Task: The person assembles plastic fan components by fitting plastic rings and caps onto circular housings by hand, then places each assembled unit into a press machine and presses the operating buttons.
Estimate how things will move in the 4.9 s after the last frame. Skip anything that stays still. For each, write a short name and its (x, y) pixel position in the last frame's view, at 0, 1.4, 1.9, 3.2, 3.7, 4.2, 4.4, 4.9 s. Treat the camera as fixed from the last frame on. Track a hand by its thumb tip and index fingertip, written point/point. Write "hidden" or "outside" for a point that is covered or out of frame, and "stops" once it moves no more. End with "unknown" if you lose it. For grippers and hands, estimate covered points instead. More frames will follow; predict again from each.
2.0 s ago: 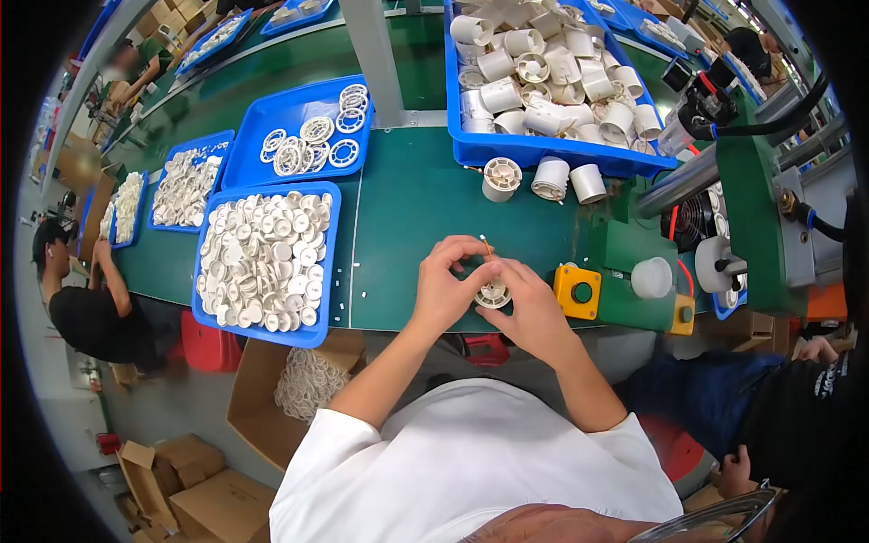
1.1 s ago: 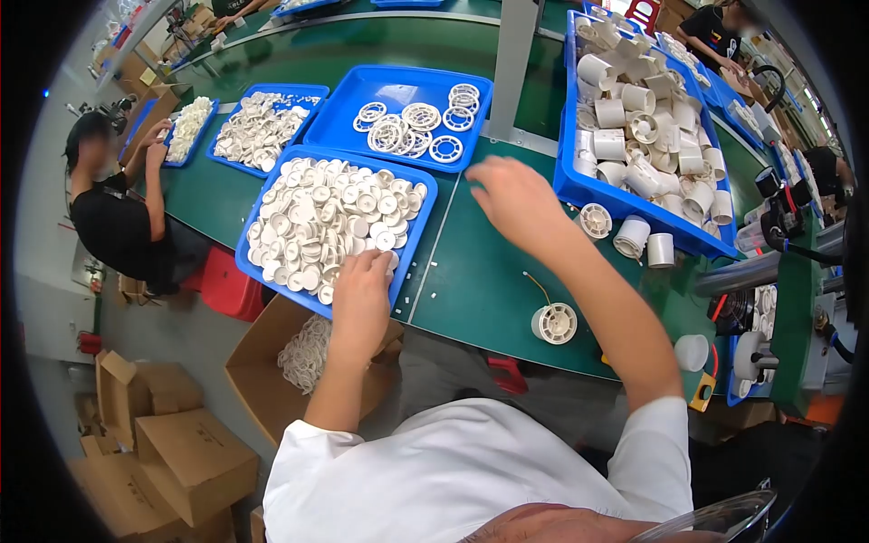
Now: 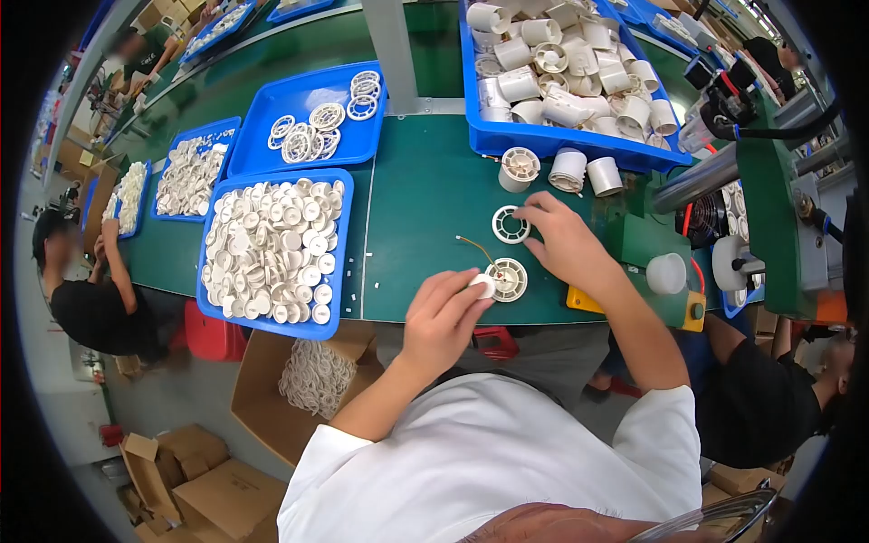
white cylindrical fan housing with wire: (505, 280) (507, 280) (505, 280) (674, 276) (674, 276) (674, 276) (676, 276) (738, 307)
white slotted plastic ring: (511, 224) (509, 278) (507, 279) (680, 270) (680, 270) (680, 270) (682, 271) (740, 305)
white round plastic cap: (482, 285) (509, 277) (508, 279) hidden hidden hidden hidden hidden
left hand: (484, 298)/(480, 283) (504, 298)/(489, 258) (500, 300)/(489, 264) (598, 315)/(613, 294) (597, 315)/(611, 297) (649, 322)/(672, 270) (654, 333)/(677, 264) (616, 236)/(641, 198)
right hand: (526, 241)/(517, 218) (506, 303)/(512, 249) (510, 306)/(511, 256) (682, 313)/(698, 302) (691, 313)/(697, 306) (670, 292)/(695, 273) (664, 282)/(688, 268) (725, 300)/(745, 293)

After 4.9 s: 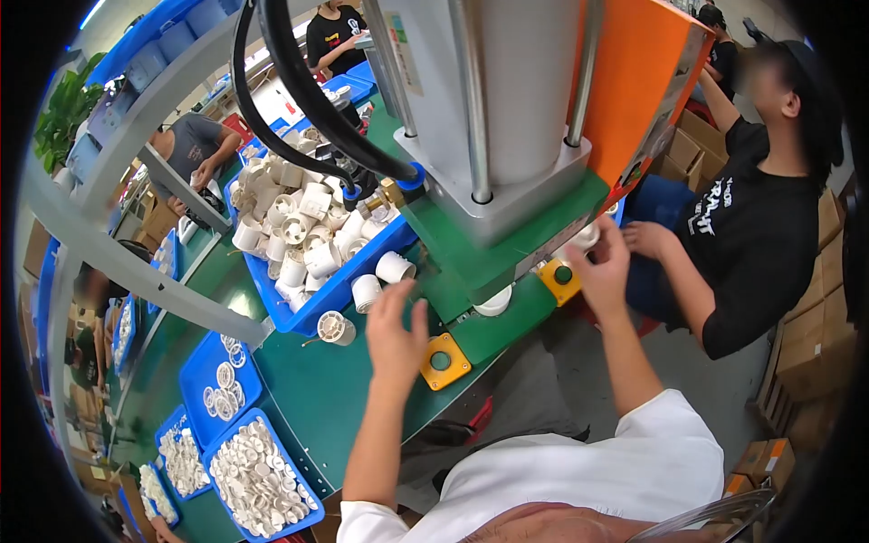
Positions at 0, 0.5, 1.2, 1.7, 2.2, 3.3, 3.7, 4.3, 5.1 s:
white cylindrical fan housing with wire: (395, 269) (401, 267) (368, 392) (362, 407) (360, 422) stops
white slotted plastic ring: (238, 358) (238, 358) (238, 358) (238, 358) (238, 358) (292, 384) (364, 372) (367, 375) (345, 392)
white round plastic cap: hidden hidden hidden hidden hidden hidden hidden (335, 450) (354, 422)
left hand: (423, 311)/(406, 274) (408, 292)/(386, 256) (379, 421)/(361, 401) (340, 406)/(338, 402) (326, 434)/(320, 429) (283, 471)/(283, 470) (279, 462)/(275, 454) (339, 452)/(331, 447) (368, 433)/(350, 421)
right hand: (566, 246)/(583, 215) (583, 196)/(600, 185) (442, 408)/(433, 392) (371, 423)/(339, 388) (361, 441)/(317, 419) (303, 380)/(284, 372) (378, 373)/(368, 369) (381, 391)/(347, 365) (359, 410)/(328, 379)

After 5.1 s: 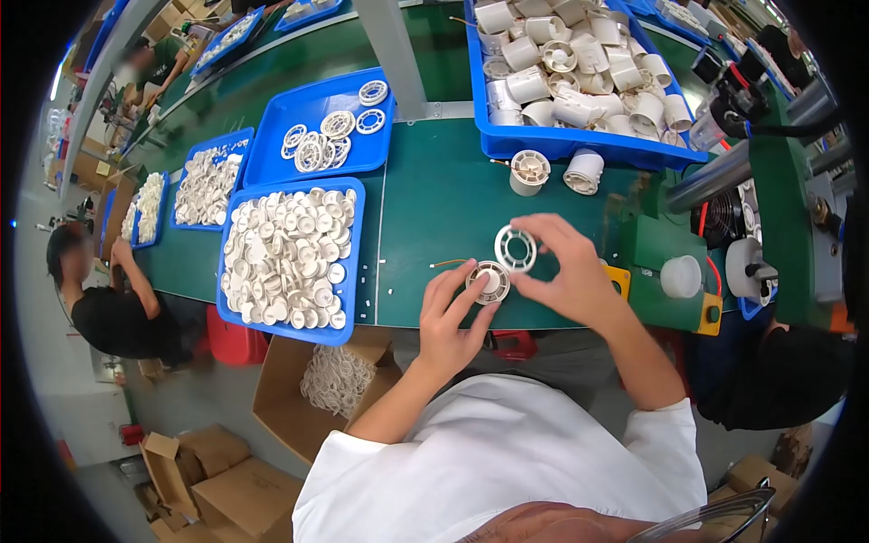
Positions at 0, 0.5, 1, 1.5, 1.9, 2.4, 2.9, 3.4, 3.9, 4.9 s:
white cylindrical fan housing with wire: (487, 282) (489, 283) (489, 284) (502, 284) (689, 279) (685, 275) (670, 273) (670, 273) (677, 271) hidden
white slotted plastic ring: (515, 247) (488, 282) (489, 283) (501, 284) (691, 277) (688, 272) (684, 270) (685, 271) (687, 271) hidden
white round plastic cap: (487, 281) (488, 280) (488, 282) (505, 284) (701, 279) hidden hidden hidden hidden hidden
left hand: (487, 301)/(488, 278) (490, 305)/(467, 263) (488, 305)/(470, 265) (496, 303)/(490, 266) (687, 303)/(706, 262) (686, 295)/(702, 252) (608, 316)/(619, 303) (609, 319)/(620, 309) (669, 317)/(685, 271) (600, 193)/(588, 154)
right hand: (517, 277)/(516, 222) (493, 307)/(485, 259) (491, 306)/(491, 257) (506, 310)/(513, 259) (684, 297)/(706, 260) (685, 295)/(709, 258) (698, 321)/(713, 307) (701, 323)/(710, 308) (677, 287)/(705, 262) (750, 289)/(761, 287)

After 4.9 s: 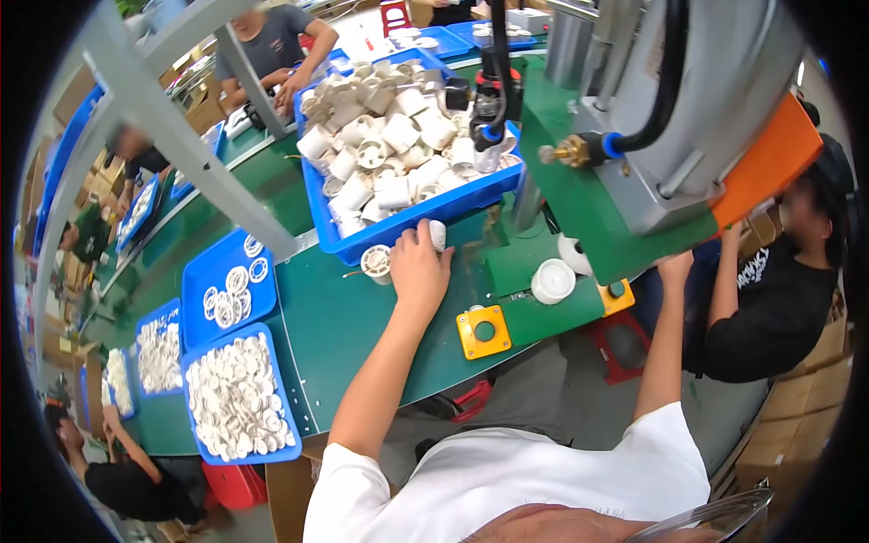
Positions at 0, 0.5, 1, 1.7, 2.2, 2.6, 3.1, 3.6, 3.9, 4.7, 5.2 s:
white cylindrical fan housing with wire: (433, 236) (393, 346) (393, 361) stops
white slotted plastic ring: (258, 270) (258, 270) (258, 270) (258, 270) (257, 271) (250, 281) (384, 322) (384, 320) (390, 323) (379, 367) (383, 366)
white round plastic cap: hidden hidden hidden hidden hidden hidden hidden (312, 376) (332, 370) (380, 367) (384, 365)
left hand: (449, 251)/(422, 225) (394, 337)/(381, 331) (370, 371)/(368, 358) (354, 366)/(352, 362) (279, 401)/(264, 384) (263, 398)/(262, 392) (330, 370)/(323, 366) (321, 379)/(303, 367) (339, 379)/(326, 369) (400, 381)/(366, 358) (399, 381)/(374, 358)
right hand: (659, 237)/(670, 228) (490, 359)/(486, 333) (390, 382)/(381, 333) (387, 388)/(352, 344) (263, 288)/(264, 271) (262, 292)/(260, 281) (404, 331)/(396, 323) (383, 332)/(386, 298) (397, 343)/(380, 311) (393, 388)/(359, 352) (397, 384)/(359, 350)

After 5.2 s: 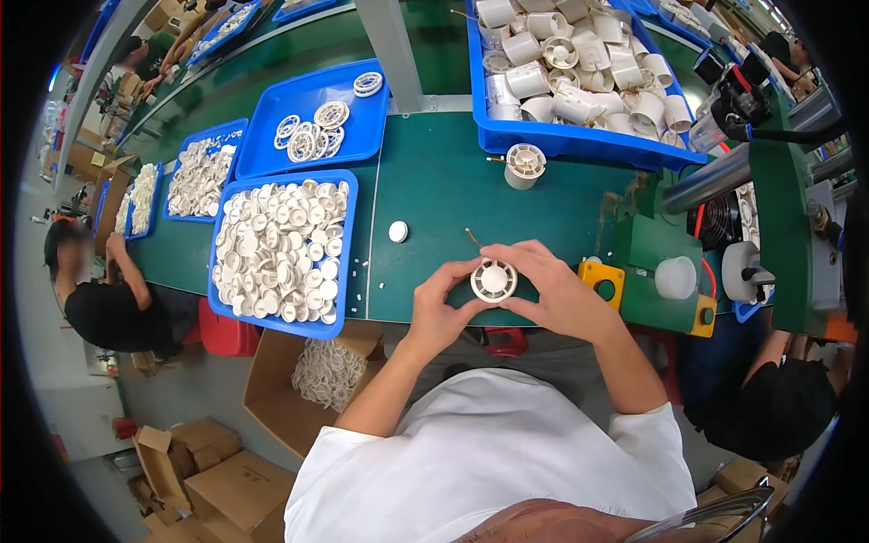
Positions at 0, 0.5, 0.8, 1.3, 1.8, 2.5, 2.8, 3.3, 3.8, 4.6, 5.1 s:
white cylindrical fan housing with wire: (493, 280) (494, 281) (501, 288) (684, 280) (676, 275) (675, 272) (675, 272) (675, 272) (749, 313) hidden hidden
white cylindrical fan housing with wire: (524, 166) (524, 166) (524, 166) (524, 166) (524, 166) (524, 166) (524, 166) (524, 166) (524, 166) (522, 176) (503, 252)
white slotted plastic ring: (493, 278) (496, 280) (509, 288) (711, 285) (705, 280) (703, 280) (703, 281) (701, 281) (763, 320) hidden hidden
left hand: (492, 299)/(478, 263) (494, 301)/(481, 263) (496, 306)/(489, 270) (695, 299)/(702, 263) (688, 302)/(700, 259) (605, 320)/(618, 308) (600, 318)/(616, 307) (667, 318)/(686, 264) (569, 282)/(586, 255) (536, 194)/(525, 157) (508, 278)/(497, 229)
right hand: (503, 307)/(485, 252) (508, 306)/(487, 253) (513, 310)/(511, 258) (695, 290)/(710, 264) (692, 294)/(708, 270) (696, 320)/(703, 306) (696, 321)/(703, 306) (676, 286)/(706, 267) (746, 312)/(762, 311) (744, 268)/(759, 273) (715, 319)/(717, 320)

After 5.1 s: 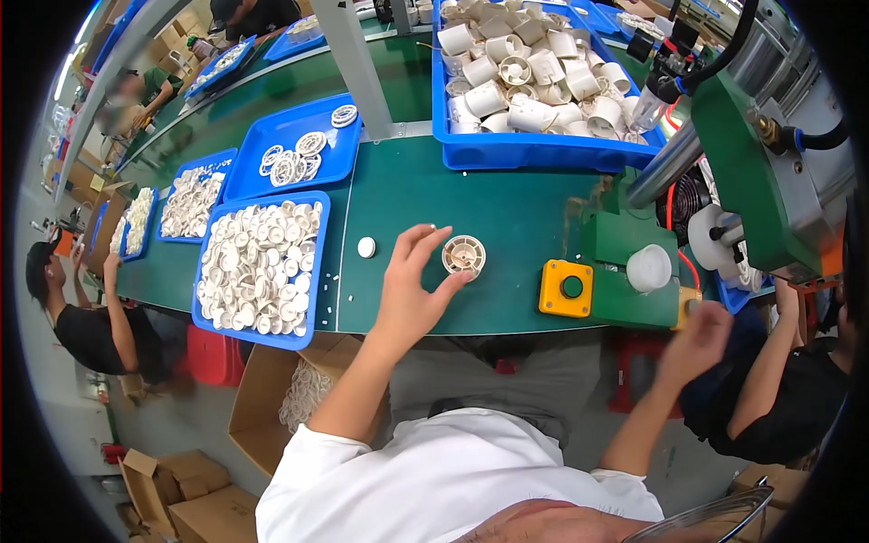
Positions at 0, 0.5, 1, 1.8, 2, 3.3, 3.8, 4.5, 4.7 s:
white cylindrical fan housing with wire: (463, 255) (460, 266) (472, 275) (471, 277) (471, 284) stops
white slotted plastic ring: hidden hidden hidden hidden hidden hidden (329, 155) (480, 241) (480, 241)
bunch of white plastic rings: (297, 160) (297, 160) (297, 160) (297, 160) (297, 160) (291, 162) (323, 150) stops
white round plastic cap: hidden hidden hidden hidden hidden hidden (277, 264) (326, 255) (410, 280)
left hand: (470, 281)/(455, 232) (425, 290)/(439, 270) (437, 266)/(450, 252) (433, 279)/(444, 259) (445, 284)/(458, 265) (302, 284)/(284, 265) (282, 272)/(277, 260) (322, 263)/(318, 253) (405, 289)/(406, 277)
right hand: (698, 304)/(701, 304) (469, 283)/(438, 246) (472, 299)/(458, 259) (460, 303)/(459, 268) (460, 303)/(459, 271) (298, 178)/(280, 172) (339, 161)/(332, 158) (497, 240)/(494, 239) (494, 253)/(492, 228)

